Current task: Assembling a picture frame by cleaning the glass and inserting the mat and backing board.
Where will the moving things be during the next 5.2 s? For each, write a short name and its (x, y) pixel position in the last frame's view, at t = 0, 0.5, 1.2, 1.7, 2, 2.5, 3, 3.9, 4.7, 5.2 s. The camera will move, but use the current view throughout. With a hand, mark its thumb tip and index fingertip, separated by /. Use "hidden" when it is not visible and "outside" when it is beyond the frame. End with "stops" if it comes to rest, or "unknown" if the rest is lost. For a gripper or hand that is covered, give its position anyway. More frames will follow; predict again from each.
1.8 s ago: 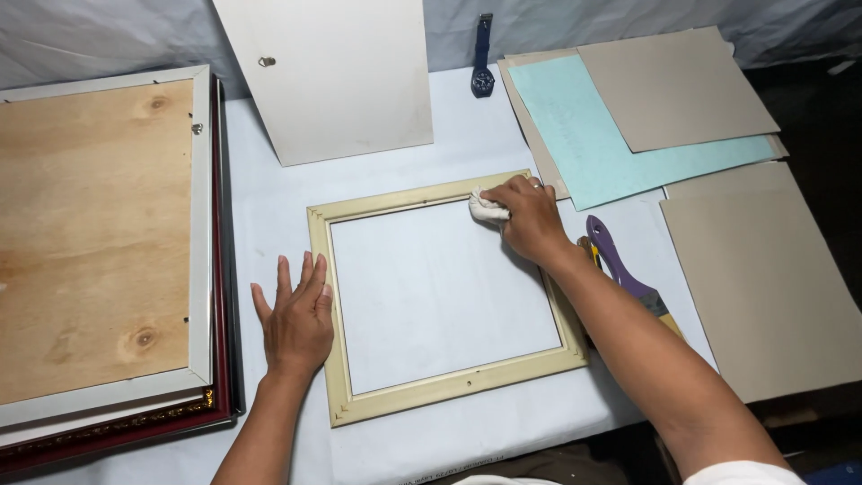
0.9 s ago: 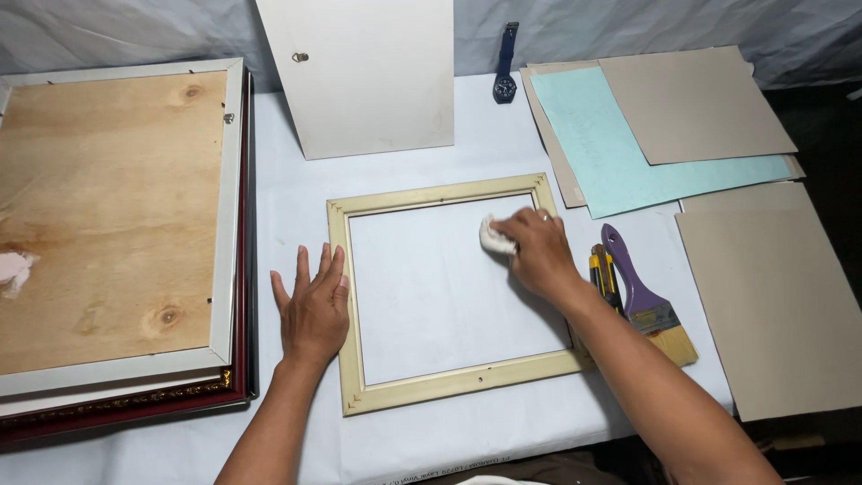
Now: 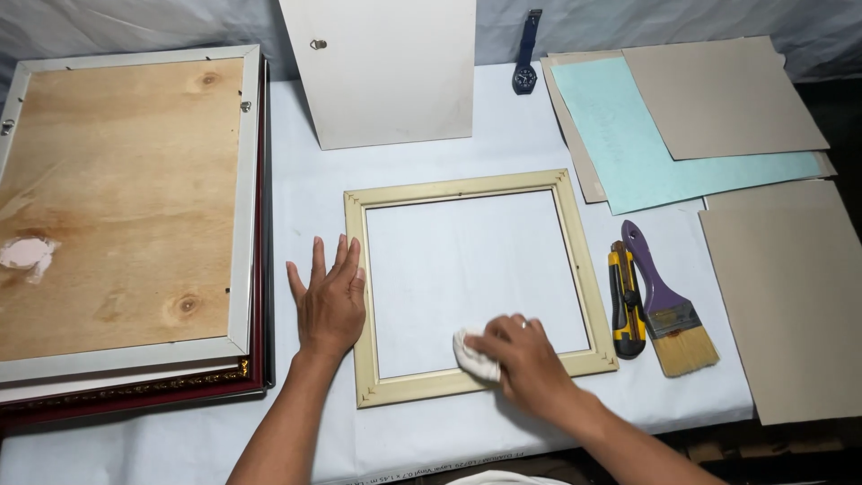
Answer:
white cleaning cloth: (473, 357) (435, 248) (409, 284) (373, 220) (513, 211) (403, 259) (556, 253) (569, 310) (379, 269) (519, 211)
right hand: (486, 355)/(469, 339) (461, 255)/(437, 241) (432, 284)/(414, 280) (391, 230)/(383, 214) (528, 229)/(520, 207) (417, 274)/(415, 251) (569, 272)/(568, 244) (583, 332)/(577, 298) (394, 267)/(389, 268) (536, 232)/(521, 202)

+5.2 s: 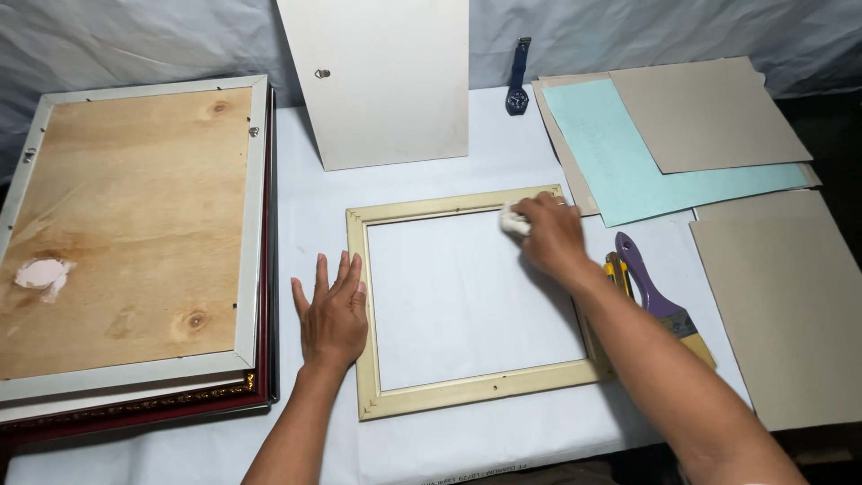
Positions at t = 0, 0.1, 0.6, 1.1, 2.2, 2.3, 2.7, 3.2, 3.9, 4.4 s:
white cleaning cloth: (513, 222) (532, 219) (554, 349) (401, 340) (668, 236) stops
purple-handled paintbrush: (660, 306) (660, 306) (660, 306) (660, 306) (654, 294) (656, 299) (494, 228) (574, 205) (600, 317) (527, 372)
right hand: (531, 243)/(515, 214) (553, 239)/(537, 212) (585, 361)/(558, 330) (419, 345)/(395, 327) (639, 299)/(653, 270) (639, 302)/(655, 275) (469, 222)/(475, 206) (567, 204)/(567, 196) (596, 334)/(583, 319) (532, 383)/(516, 378)

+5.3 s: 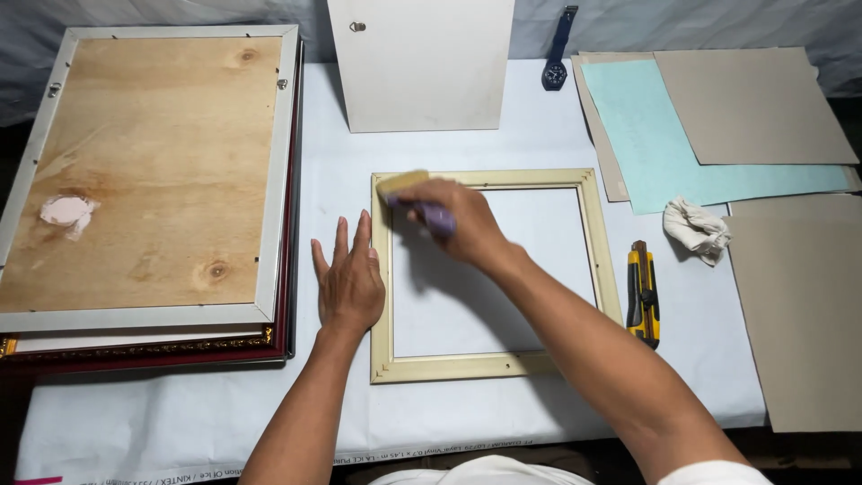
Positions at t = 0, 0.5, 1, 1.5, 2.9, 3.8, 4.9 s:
purple-handled paintbrush: (420, 202) (459, 210) (636, 192) (585, 228) (443, 335) (618, 198) (752, 356)
left hand: (364, 251)/(360, 216) (387, 252)/(379, 221) (382, 251)/(384, 221) (379, 252)/(381, 221) (376, 249)/(380, 219) (375, 255)/(377, 223) (390, 234)/(373, 203)
right hand: (405, 214)/(399, 199) (436, 207)/(436, 193) (619, 191)/(621, 184) (565, 225)/(572, 241) (418, 336)/(414, 321) (598, 202)/(597, 199) (554, 207)/(578, 175)

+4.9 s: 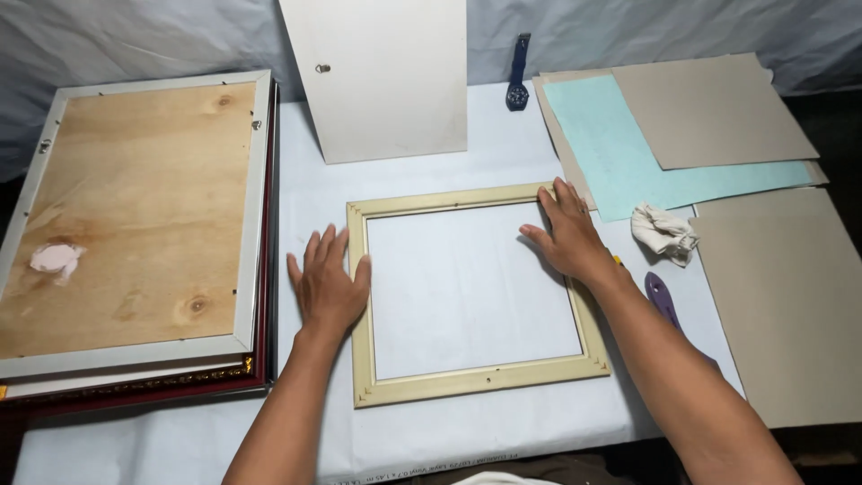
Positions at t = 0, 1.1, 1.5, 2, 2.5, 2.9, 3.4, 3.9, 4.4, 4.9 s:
beige cardboard mat sheet: (714, 110) (714, 110) (714, 110) (714, 110) (717, 107) (670, 160) (539, 291) (524, 238) (461, 283) (460, 277)
left hand: (362, 261)/(346, 233) (433, 211)/(429, 179) (363, 286)/(363, 281) (484, 365)/(482, 355) (501, 377)/(493, 368) (487, 353)/(472, 325) (480, 295)/(437, 275) (418, 287)/(403, 267) (378, 302)/(356, 278) (408, 268)/(394, 234)
right hand: (518, 224)/(541, 192) (459, 213)/(457, 195) (560, 274)/(565, 269) (637, 204)/(633, 202) (663, 165)/(675, 177) (621, 173)/(633, 189) (600, 288)/(634, 262) (652, 261)/(662, 247) (548, 292)/(566, 266) (522, 249)/(540, 224)

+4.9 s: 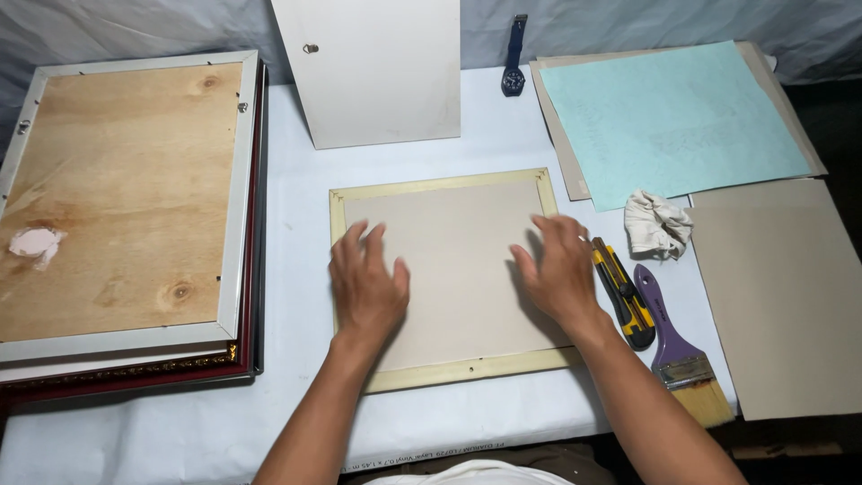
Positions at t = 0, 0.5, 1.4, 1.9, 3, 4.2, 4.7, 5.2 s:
white backing board with metal hangers: (373, 44) (373, 44) (373, 44) (373, 44) (373, 44) (399, 39) (489, 283) (501, 281)
left hand: (398, 263)/(384, 228) (443, 245)/(428, 205) (407, 237)/(401, 201) (399, 230)/(371, 201) (343, 336)/(328, 309) (374, 282)/(326, 253) (363, 268)/(373, 257) (383, 278)/(409, 259)
right hand: (515, 244)/(534, 218) (442, 250)/(459, 206) (496, 210)/(506, 186) (514, 207)/(535, 187) (558, 311)/(566, 277) (482, 94)/(478, 92) (735, 316)/(621, 256) (372, 320)/(369, 230)

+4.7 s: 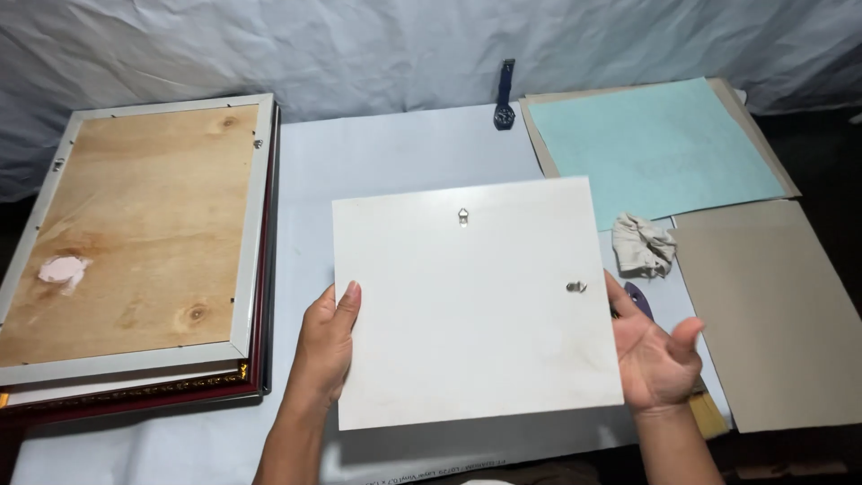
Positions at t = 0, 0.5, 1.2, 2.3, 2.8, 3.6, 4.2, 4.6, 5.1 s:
white backing board with metal hangers: (473, 299) (487, 299) (446, 255) (445, 293) (449, 305) stops
left hand: (356, 289)/(367, 279) (375, 297)/(399, 279) (327, 262)/(300, 238) (354, 296)/(331, 276) (362, 293)/(342, 279) (355, 302)/(349, 295) (350, 305)/(350, 305) (344, 312)/(347, 301) (346, 310)/(349, 297)
right hand: (699, 324)/(597, 272) (364, 337)/(361, 252) (595, 239)/(573, 229) (545, 279)/(554, 265) (534, 292)/(546, 267) (524, 298)/(541, 269) (521, 380)/(524, 317) (524, 375)/(527, 319) (518, 375)/(526, 326)

